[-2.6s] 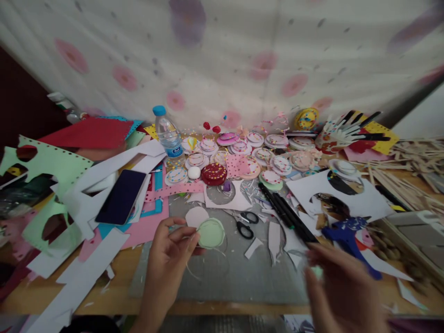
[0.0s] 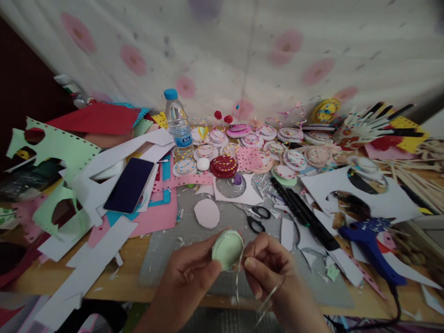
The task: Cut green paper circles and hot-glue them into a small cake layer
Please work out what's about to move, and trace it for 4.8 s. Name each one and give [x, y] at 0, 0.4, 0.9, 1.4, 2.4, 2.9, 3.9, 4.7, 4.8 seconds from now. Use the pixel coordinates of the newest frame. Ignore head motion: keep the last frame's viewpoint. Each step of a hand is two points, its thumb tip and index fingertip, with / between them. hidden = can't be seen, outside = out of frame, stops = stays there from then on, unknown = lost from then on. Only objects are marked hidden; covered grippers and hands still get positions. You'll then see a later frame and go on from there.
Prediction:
green paper disc with thin trim strip: [228, 250] [229, 250] [228, 249] [228, 248] [226, 244] [219, 243] [223, 251] [222, 250] [221, 245]
left hand: [222, 259]/[230, 233] [219, 260]/[230, 233] [220, 254]/[231, 231] [221, 252]/[234, 233] [229, 254]/[225, 228] [221, 249]/[217, 225] [221, 269]/[222, 233] [226, 272]/[222, 232] [227, 268]/[222, 230]
right hand: [243, 258]/[247, 263] [244, 260]/[249, 265] [244, 260]/[248, 265] [244, 257]/[250, 264] [243, 244]/[248, 248] [252, 237]/[246, 233] [242, 293]/[236, 234] [239, 288]/[230, 236] [237, 284]/[230, 231]

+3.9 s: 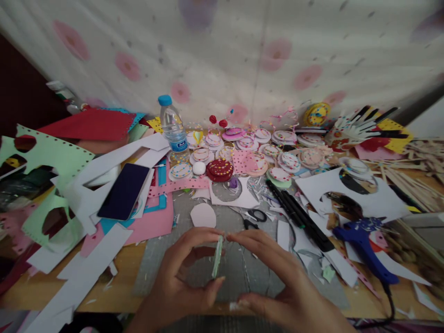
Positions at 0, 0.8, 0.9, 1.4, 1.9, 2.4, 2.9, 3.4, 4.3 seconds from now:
green paper disc with thin trim strip: [218, 257] [217, 256] [216, 252] [216, 248] [215, 249] [217, 251] [209, 247] [206, 249] [207, 250]
left hand: [216, 276]/[217, 240] [221, 279]/[218, 238] [222, 275]/[217, 236] [222, 269]/[217, 233] [219, 271]/[216, 233] [222, 275]/[218, 235] [217, 267]/[216, 225] [214, 269]/[215, 232] [209, 266]/[219, 236]
right hand: [238, 301]/[230, 240] [235, 296]/[225, 243] [233, 291]/[225, 238] [229, 288]/[230, 241] [230, 287]/[227, 243] [228, 286]/[228, 245] [228, 295]/[230, 235] [252, 268]/[239, 236] [245, 284]/[235, 243]

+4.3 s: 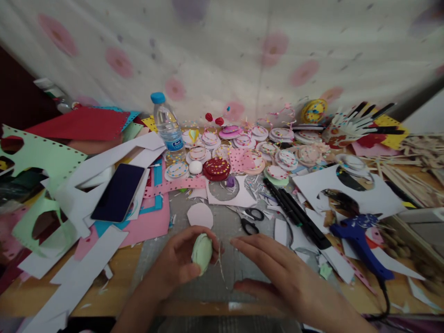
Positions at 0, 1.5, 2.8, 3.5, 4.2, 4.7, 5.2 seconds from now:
green paper disc with thin trim strip: [202, 253] [223, 248] [226, 245] [226, 242] [229, 243] [233, 249] [231, 251]
left hand: [203, 270]/[214, 238] [218, 259]/[230, 238] [222, 244]/[227, 242] [222, 243]/[224, 238] [219, 242]/[222, 238] [219, 247]/[220, 243] [222, 255]/[221, 258]
right hand: [241, 287]/[231, 245] [239, 282]/[238, 238] [242, 256]/[238, 246] [238, 249]/[236, 241] [241, 249]/[242, 244] [246, 255]/[247, 248] [242, 253]/[243, 248]

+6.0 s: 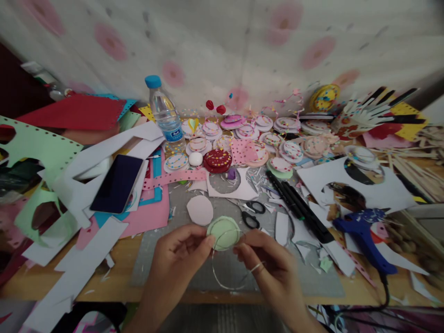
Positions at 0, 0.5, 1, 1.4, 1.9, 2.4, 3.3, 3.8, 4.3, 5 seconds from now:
green paper disc with thin trim strip: [223, 233] [220, 227] [222, 235] [213, 235] [216, 258] [217, 238] [222, 248] [224, 244] [224, 246] [230, 241]
left hand: [217, 237]/[215, 240] [213, 235]/[212, 236] [213, 245]/[214, 248] [202, 241]/[205, 244] [211, 252]/[211, 260] [211, 240]/[211, 243] [216, 250]/[219, 252] [218, 247]/[220, 247] [219, 246]/[219, 249] [224, 239]/[224, 247]
right hand: [241, 247]/[237, 255] [237, 255]/[230, 252] [238, 250]/[244, 269] [248, 246]/[243, 241] [241, 264]/[222, 260] [242, 262]/[243, 224] [234, 270]/[227, 248] [232, 263]/[231, 244] [228, 269]/[231, 246] [254, 244]/[248, 243]

